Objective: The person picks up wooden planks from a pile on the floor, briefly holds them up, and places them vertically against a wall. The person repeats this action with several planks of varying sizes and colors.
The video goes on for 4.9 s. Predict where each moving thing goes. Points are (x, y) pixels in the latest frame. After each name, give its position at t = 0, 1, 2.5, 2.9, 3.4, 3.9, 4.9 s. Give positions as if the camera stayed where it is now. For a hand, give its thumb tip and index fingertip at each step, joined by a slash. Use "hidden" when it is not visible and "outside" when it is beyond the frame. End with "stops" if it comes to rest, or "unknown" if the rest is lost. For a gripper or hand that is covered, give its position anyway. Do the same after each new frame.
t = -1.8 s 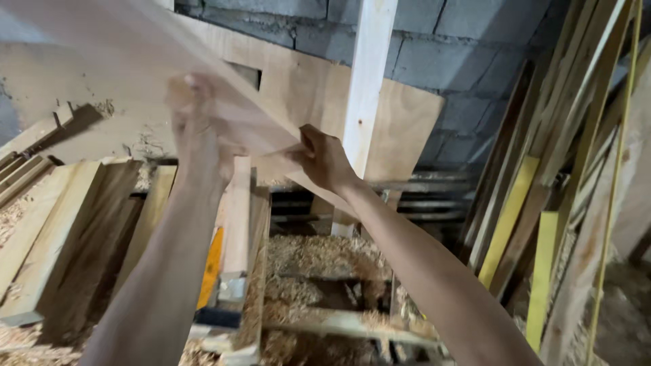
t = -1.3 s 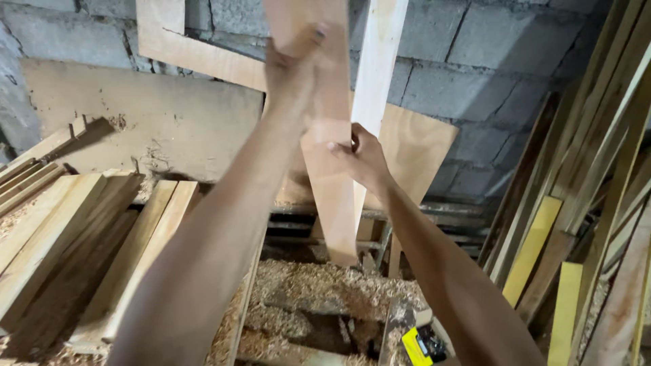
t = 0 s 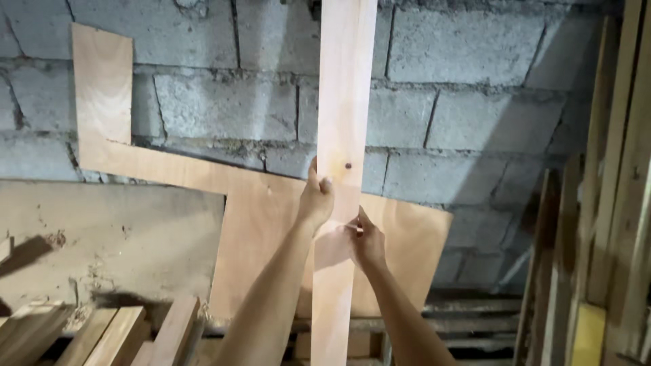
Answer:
pale pink wooden planks: (342, 153) (346, 164) outside hidden hidden hidden hidden
left hand: (327, 175)/(317, 150) (329, 210)/(314, 185) unknown
right hand: (352, 229)/(357, 206) (343, 245)/(359, 219) outside outside unknown

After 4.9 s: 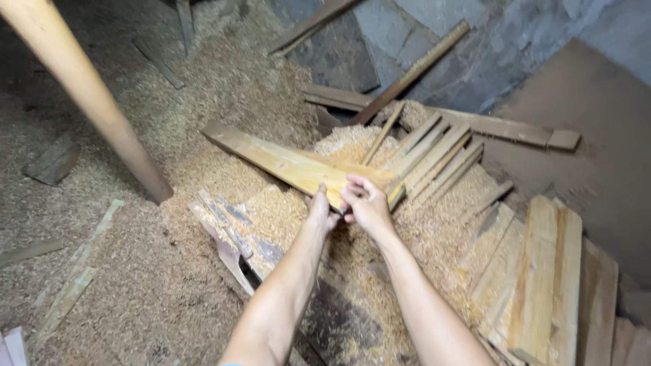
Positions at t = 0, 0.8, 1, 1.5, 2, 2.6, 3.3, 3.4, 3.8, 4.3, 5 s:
pair of light yellow planks: (283, 165) (251, 183) (250, 183) (264, 195) (284, 220) (314, 292) (331, 322) (328, 324) (318, 306) (324, 304) (335, 310)
left hand: (320, 182)/(315, 187) (278, 208)/(287, 207) (275, 208)/(285, 208) (304, 214)/(298, 222) (331, 277)/(318, 268) (335, 352)/(359, 323) (322, 346)/(342, 317) (317, 344)/(335, 315) (311, 334)/(334, 305) outside (337, 342)/(373, 331)
right hand: (343, 191)/(347, 176) (287, 208)/(297, 218) (291, 207)/(299, 210) (304, 214)/(320, 230) (337, 278)/(342, 271) outside/(403, 352) outside outside outside (350, 356)/(369, 330) outside/(382, 337)

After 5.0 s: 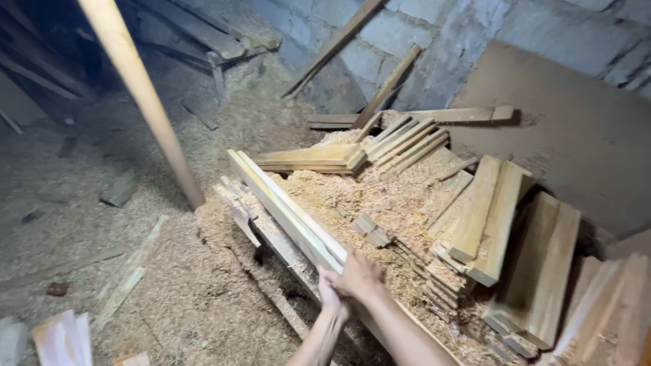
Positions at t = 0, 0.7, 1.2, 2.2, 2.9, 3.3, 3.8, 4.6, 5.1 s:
pair of light yellow planks: (320, 252) (432, 312) outside outside outside outside outside outside outside
left hand: (317, 264)/(350, 264) (353, 269)/(388, 253) (468, 326)/(493, 286) outside outside outside outside outside outside
right hand: (335, 279)/(351, 258) (438, 328)/(458, 307) outside outside outside outside outside outside outside

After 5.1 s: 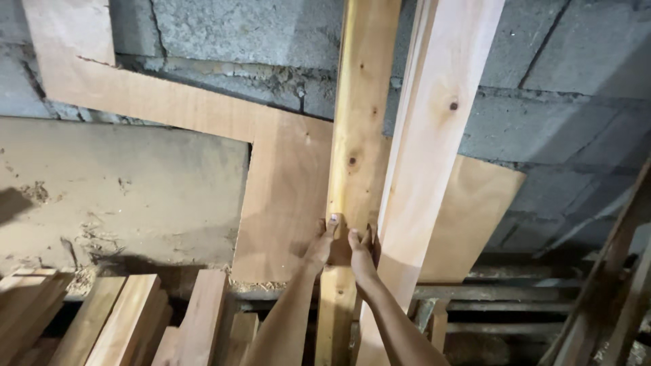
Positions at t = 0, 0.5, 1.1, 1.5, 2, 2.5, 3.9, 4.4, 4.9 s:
pair of light yellow planks: (356, 163) (352, 173) (346, 183) stops
left hand: (335, 217)/(334, 220) (323, 235)/(309, 231) outside/(250, 355) outside unknown
right hand: (353, 231)/(368, 225) (343, 253)/(355, 241) outside/(321, 351) outside unknown

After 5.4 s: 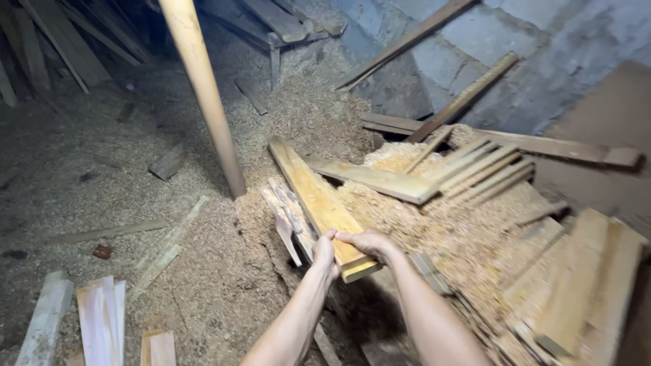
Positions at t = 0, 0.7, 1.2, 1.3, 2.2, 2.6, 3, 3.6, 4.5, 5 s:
pair of golden knotty planks: (320, 208) (349, 276) (360, 288) (358, 303) (370, 316) outside outside outside outside outside
left hand: (333, 225)/(342, 225) (342, 285)/(367, 283) (363, 359)/(387, 341) (340, 304)/(375, 303) (343, 291)/(371, 287) (407, 332)/(427, 303) outside outside outside outside
right hand: (337, 235)/(347, 248) outside/(422, 351) (373, 328)/(381, 296) (382, 344)/(388, 304) (398, 364)/(409, 340) outside outside outside outside outside

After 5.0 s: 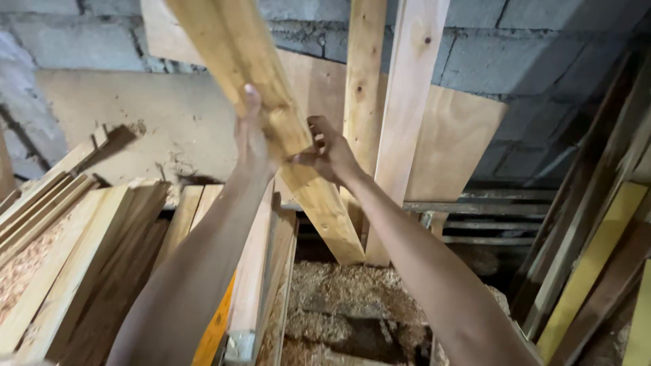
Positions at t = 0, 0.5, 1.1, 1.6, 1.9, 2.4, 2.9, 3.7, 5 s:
pair of golden knotty planks: (273, 117) (342, 125) (355, 91) (372, 59) (370, 54) (366, 83) (364, 83) (364, 83) hidden
left hand: (247, 91)/(263, 93) (340, 95)/(325, 102) (341, 115)/(343, 115) (354, 129)/(344, 122) (359, 128)/(343, 108) (352, 158)/(350, 156) (303, 208)/(294, 192) outside outside
right hand: (295, 160)/(302, 125) (351, 157)/(357, 134) (363, 150)/(364, 141) (366, 140)/(371, 142) (368, 139)/(379, 137) (367, 169)/(372, 160) (349, 206)/(350, 193) outside outside

